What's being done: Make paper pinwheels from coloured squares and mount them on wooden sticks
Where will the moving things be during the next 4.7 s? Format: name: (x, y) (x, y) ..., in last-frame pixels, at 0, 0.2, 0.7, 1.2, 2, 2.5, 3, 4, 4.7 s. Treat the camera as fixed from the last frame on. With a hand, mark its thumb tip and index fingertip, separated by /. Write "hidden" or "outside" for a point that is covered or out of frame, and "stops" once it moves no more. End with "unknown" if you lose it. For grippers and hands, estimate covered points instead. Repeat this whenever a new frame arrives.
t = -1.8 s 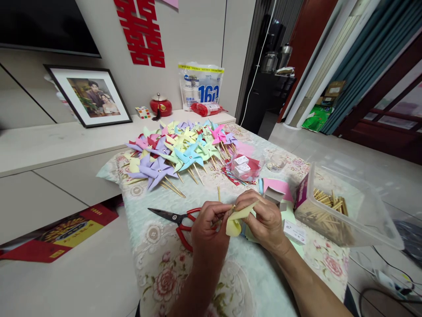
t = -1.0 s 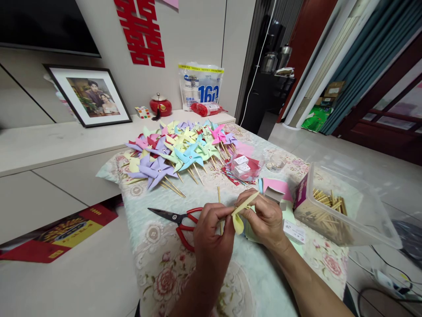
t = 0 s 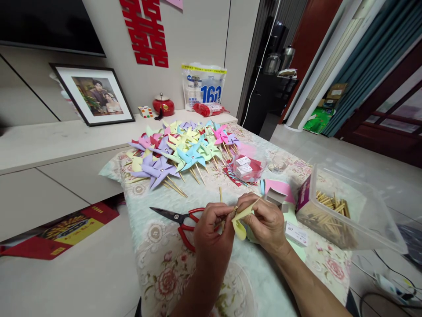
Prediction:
yellow paper pinwheel on a stick: (241, 219) (241, 219) (240, 218) (239, 218) (239, 216) (239, 216) (241, 219) (238, 215) (228, 210)
left hand: (232, 214)/(235, 212) (232, 214)/(234, 212) (232, 216)/(234, 212) (230, 214)/(234, 211) (229, 215)/(234, 215) (227, 217)/(236, 215) (229, 221)/(239, 217) (247, 214)/(235, 208) (233, 208)/(224, 206)
right hand: (241, 211)/(238, 216) (240, 211)/(237, 216) (239, 211)/(236, 217) (238, 208)/(235, 207) (239, 208)/(234, 209) (239, 207)/(236, 209) (243, 208)/(238, 210) (241, 215)/(238, 199) (242, 205)/(234, 198)

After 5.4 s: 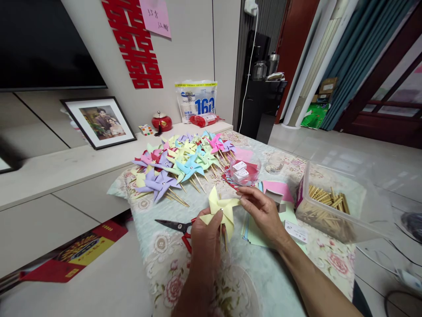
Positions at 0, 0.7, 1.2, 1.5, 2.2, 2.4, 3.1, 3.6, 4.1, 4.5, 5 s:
yellow paper pinwheel on a stick: (221, 211) (222, 211) (212, 207) (221, 197) (217, 202) (217, 200) (219, 192) (222, 199) (219, 203) (228, 190) (233, 153)
left hand: (224, 209)/(218, 207) (225, 209)/(220, 208) (216, 206)/(211, 203) (217, 209)/(201, 198) (218, 210)/(215, 212) (219, 212)/(215, 210) (206, 209)/(200, 199) (216, 211)/(208, 201) (214, 210)/(214, 212) (213, 211)/(207, 199) (224, 220)/(233, 207)
right hand: (241, 201)/(238, 193) (229, 218)/(229, 218) (221, 235)/(225, 237) (222, 232)/(226, 233) (222, 238)/(224, 239) (223, 237)/(224, 236) (238, 207)/(244, 217) (245, 203)/(243, 206) (243, 205)/(239, 209) (245, 201)/(241, 206) (235, 173)/(236, 179)

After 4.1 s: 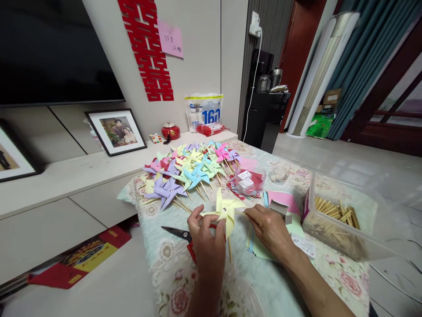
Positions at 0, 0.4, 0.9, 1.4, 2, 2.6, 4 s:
yellow paper pinwheel on a stick: (225, 211) (234, 199) (240, 164) (210, 167) (209, 168) (213, 170) (213, 170)
long wooden stick: (229, 247) (229, 247) (229, 247) (229, 247) (229, 247) (229, 247) (218, 240)
left hand: (220, 219)/(220, 220) (218, 220)/(213, 207) (229, 229)/(238, 216) (237, 236)/(248, 227) (238, 236)/(249, 230) (225, 227)/(230, 222) (222, 219)/(220, 213)
right hand: (248, 215)/(244, 218) (250, 211)/(246, 215) (240, 183)/(241, 188) (220, 185)/(217, 186) (218, 188)/(216, 188) (239, 196)/(237, 200) (208, 244)/(206, 250)

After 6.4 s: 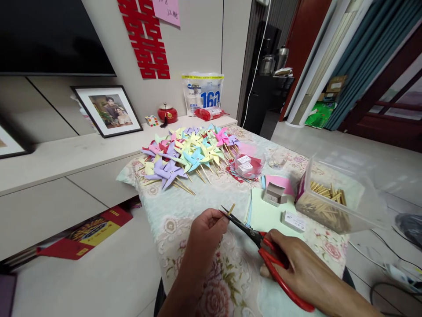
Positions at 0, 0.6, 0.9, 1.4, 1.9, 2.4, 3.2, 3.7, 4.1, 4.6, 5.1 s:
red-handled scissors: (257, 237) (252, 240) (251, 236) (252, 233) (252, 233) (253, 234) (257, 233) (258, 235) (253, 254) stops
long wooden stick: (229, 212) (229, 219) (227, 221) (229, 218) (230, 218) (229, 219) (230, 220) (224, 225) (217, 229) (224, 203) (223, 203)
left hand: (230, 218)/(227, 220) (232, 223)/(227, 228) (230, 223)/(227, 226) (229, 223)/(228, 226) (230, 223)/(229, 227) (228, 223)/(228, 226) (231, 222)/(229, 227) (229, 220)/(227, 223) (210, 199)/(208, 196) (204, 193)/(201, 191) (202, 194)/(199, 191)
right hand: (260, 262)/(271, 260) (254, 256)/(270, 261) (261, 262)/(268, 257) (271, 261)/(270, 253) (270, 262)/(272, 254) (271, 261)/(271, 254) (274, 261)/(277, 256) (262, 260)/(276, 261) (274, 282)/(269, 266) (229, 214)/(233, 210) (245, 192)/(243, 193)

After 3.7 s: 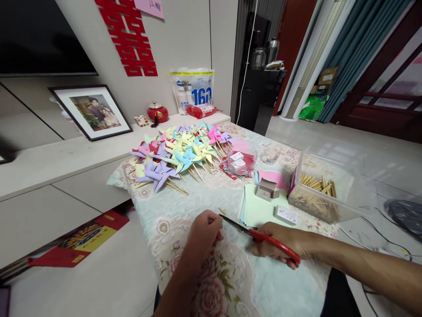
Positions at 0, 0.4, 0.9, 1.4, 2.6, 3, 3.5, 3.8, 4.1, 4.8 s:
red-handled scissors: (250, 232) (246, 250) (243, 252) (243, 252) (243, 252) (243, 252) (244, 252) (249, 254) (253, 253) (258, 238)
long wooden stick: (216, 224) (209, 229) (217, 202) (216, 202) (223, 196) (234, 203) (218, 211) (217, 207) stops
short piece of wooden stick: (222, 211) (222, 211) hidden hidden (244, 189) hidden hidden hidden hidden hidden
left hand: (222, 219)/(220, 221) (201, 198)/(199, 196) (196, 192)/(192, 191) (194, 194)/(191, 192) (207, 197)/(203, 194) (229, 207)/(235, 201) (221, 205)/(223, 207) (217, 204)/(219, 206) stops
right hand: (255, 255)/(268, 255) (266, 276)/(262, 260) (222, 212)/(226, 208) (237, 189)/(236, 190) (246, 189)/(246, 195) (241, 197)/(238, 199) (269, 279)/(250, 253) (266, 276)/(259, 263) (268, 274)/(265, 267) (265, 263)/(276, 265)

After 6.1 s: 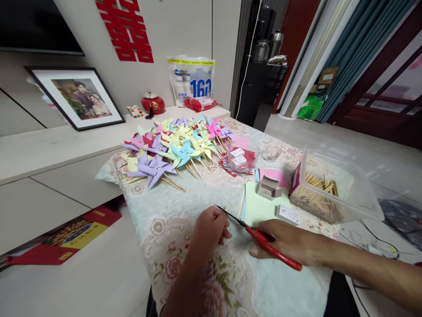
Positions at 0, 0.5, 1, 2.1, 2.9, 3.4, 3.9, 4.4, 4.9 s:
red-handled scissors: (247, 227) (244, 226) (243, 227) (245, 245) (244, 252) stops
long wooden stick: (226, 211) (223, 212) (223, 211) hidden (208, 200) (208, 199) (209, 198) (213, 194) (206, 193)
left hand: (228, 215)/(225, 220) (224, 217)/(224, 221) (224, 218)/(225, 222) (206, 198)/(205, 202) (209, 197)/(209, 201) (209, 198)/(210, 202) (210, 199)/(210, 200) (213, 200)/(212, 195) (208, 198)/(205, 190)
right hand: (247, 254)/(266, 249) (247, 246)/(264, 248) (261, 252)/(263, 248) (262, 277)/(266, 269) (231, 211)/(227, 217) (228, 219)/(226, 216) (266, 156)/(266, 154) (272, 140)/(274, 139) (255, 247)/(253, 248)

